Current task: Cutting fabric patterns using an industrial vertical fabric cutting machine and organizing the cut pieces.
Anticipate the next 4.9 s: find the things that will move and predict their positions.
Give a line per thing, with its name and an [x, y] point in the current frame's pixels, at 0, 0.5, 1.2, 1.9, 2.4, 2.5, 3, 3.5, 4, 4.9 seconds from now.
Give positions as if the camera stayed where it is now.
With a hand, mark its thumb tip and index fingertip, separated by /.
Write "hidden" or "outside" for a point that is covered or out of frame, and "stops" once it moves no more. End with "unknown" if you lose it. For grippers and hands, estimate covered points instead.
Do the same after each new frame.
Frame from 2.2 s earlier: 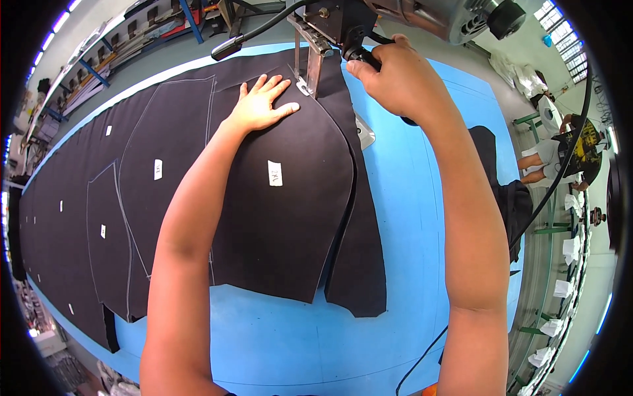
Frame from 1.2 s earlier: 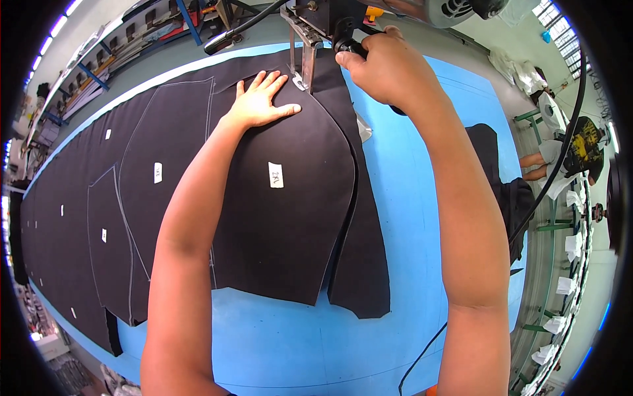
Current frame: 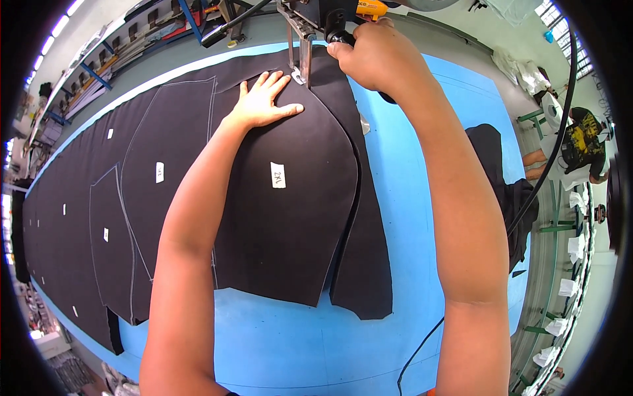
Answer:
vertical fabric cutting machine: [328, 13] [327, 11] [321, 12] [317, 10] [313, 10] [313, 10] [310, 9] [307, 8] [307, 9] [301, 9]
right hand: [333, 46]/[363, 53] [337, 46]/[358, 49] [329, 43]/[358, 53] [326, 38]/[356, 51] [323, 38]/[354, 52] unknown

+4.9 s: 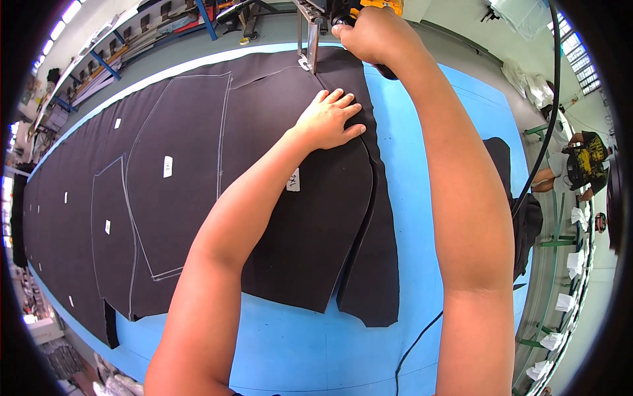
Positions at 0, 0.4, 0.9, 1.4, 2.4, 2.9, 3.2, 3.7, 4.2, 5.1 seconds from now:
vertical fabric cutting machine: [328, 10] [323, 11] [361, 20] stops
long curved black fabric offcut stack: [383, 202] [383, 202] [383, 202] [389, 207] [415, 227] [409, 218] [406, 219] [424, 212] [440, 216] [468, 227]
left hand: [363, 130]/[358, 106] [365, 131]/[362, 108] [316, 200]/[314, 163] [269, 331]/[262, 312] [337, 242]/[336, 225] [341, 229]/[338, 190] [337, 229]/[334, 189] [347, 228]/[343, 189] [354, 226]/[351, 187] [357, 226]/[354, 187]
right hand: [337, 34]/[364, 45] [337, 26]/[363, 33] [342, 83]/[369, 74] [375, 258]/[401, 226] [395, 290]/[429, 262] [394, 262]/[421, 239] [402, 256]/[425, 231] [428, 240]/[436, 215] [432, 231]/[447, 218] [439, 216]/[466, 193]

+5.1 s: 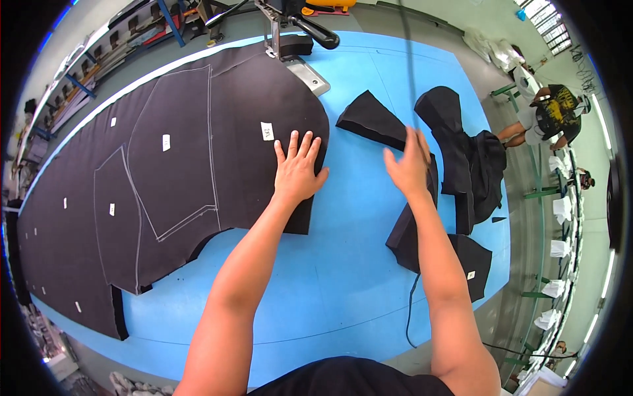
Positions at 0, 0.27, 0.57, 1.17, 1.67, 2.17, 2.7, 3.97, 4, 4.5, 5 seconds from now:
vertical fabric cutting machine: [287, 18] [287, 18] [312, 24] [341, 64] [423, 100] [448, 94] [457, 109] [474, 175] [474, 174] [480, 178] [481, 211]
long curved black fabric offcut stack: [425, 158] [409, 235] [409, 235] [414, 159] [455, 191] stops
black power cord: [412, 292] [412, 292] [412, 292] [412, 292] [412, 292] [412, 292] [412, 292] [412, 292] [412, 292] [398, 319] [372, 342]
left hand: [327, 168]/[319, 137] [324, 170]/[315, 139] [354, 160]/[345, 129] [422, 176]/[418, 152] [397, 230]/[394, 206] [409, 271]/[401, 246] [308, 290]/[304, 276] [352, 330]/[357, 312] [360, 330]/[365, 311] [395, 313]/[395, 299] [364, 366]/[371, 357]
right hand: [394, 149]/[413, 126] [303, 40]/[329, 20] [304, 38]/[312, 30] [332, 32]/[336, 29] [398, 69]/[397, 64] [412, 111]/[417, 105] [408, 148]/[422, 142] [414, 189]/[416, 185] [410, 188]/[414, 184] [392, 191]/[396, 181] [390, 213]/[395, 197]

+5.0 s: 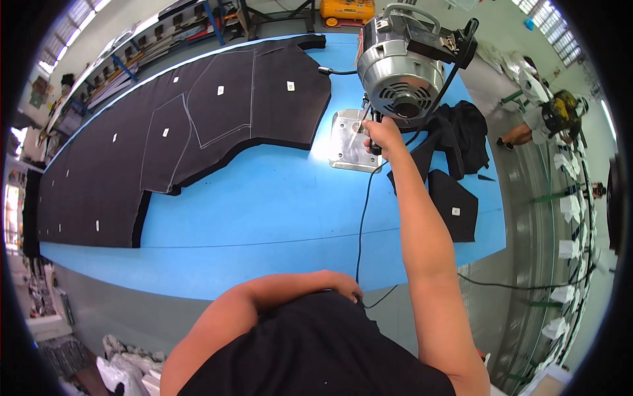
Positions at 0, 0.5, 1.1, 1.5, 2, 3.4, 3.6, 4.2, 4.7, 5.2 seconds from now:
vertical fabric cutting machine: [396, 84] [393, 113] [373, 178] [368, 163] [363, 148] [322, 143] [318, 142] [309, 131] [311, 119] [294, 116]
black power cord: [359, 257] [301, 281] [250, 259] stops
left hand: [355, 304]/[363, 299] [300, 322]/[311, 319] [229, 159]/[240, 172] [227, 154]/[234, 162] [229, 156]/[234, 161] [244, 155]/[245, 140] [248, 166]/[255, 146] stops
right hand: [361, 123]/[368, 120] [342, 150]/[348, 149] [312, 229]/[329, 220] [324, 231]/[336, 214] [332, 205]/[344, 189] [267, 195]/[298, 171] [260, 191]/[294, 175] [256, 179]/[282, 174] [258, 175]/[289, 165] [246, 170]/[272, 161]

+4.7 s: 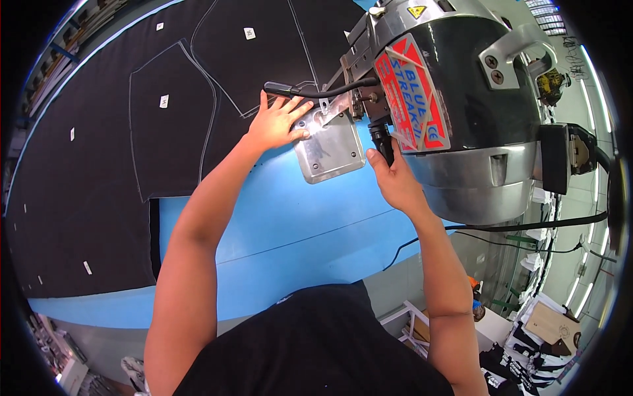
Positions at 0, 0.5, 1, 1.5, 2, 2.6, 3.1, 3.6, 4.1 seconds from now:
vertical fabric cutting machine: [435, 99] [435, 98] [434, 96] [433, 93] [431, 88] [432, 85] [429, 87] [437, 92] [432, 86]
right hand: [369, 153]/[386, 138] [367, 151]/[381, 136] [368, 148]/[387, 134] [367, 147]/[388, 129] [367, 141]/[385, 126] stops

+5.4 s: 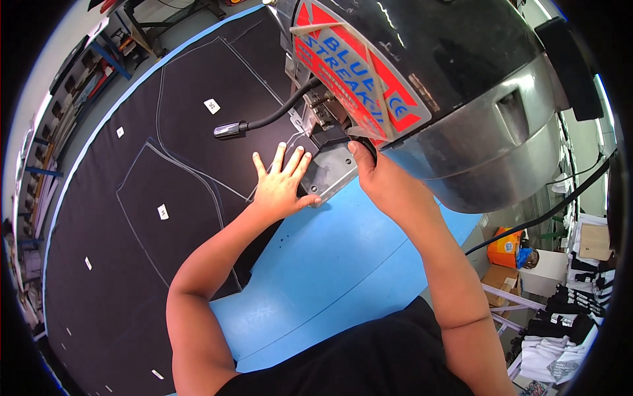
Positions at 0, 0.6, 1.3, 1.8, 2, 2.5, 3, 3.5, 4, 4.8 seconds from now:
vertical fabric cutting machine: [401, 84] [387, 76] [365, 51] [356, 38] [349, 31] [333, 29] [317, 20] [308, 15] [298, 10] [286, 2]
right hand: [355, 157]/[366, 136] [348, 147]/[355, 127] [325, 118]/[334, 95] [318, 105]/[333, 86] [315, 98]/[327, 83] [304, 89]/[324, 93] [294, 75]/[316, 77] [287, 66]/[311, 67] [279, 59]/[302, 58] [273, 49]/[292, 51]

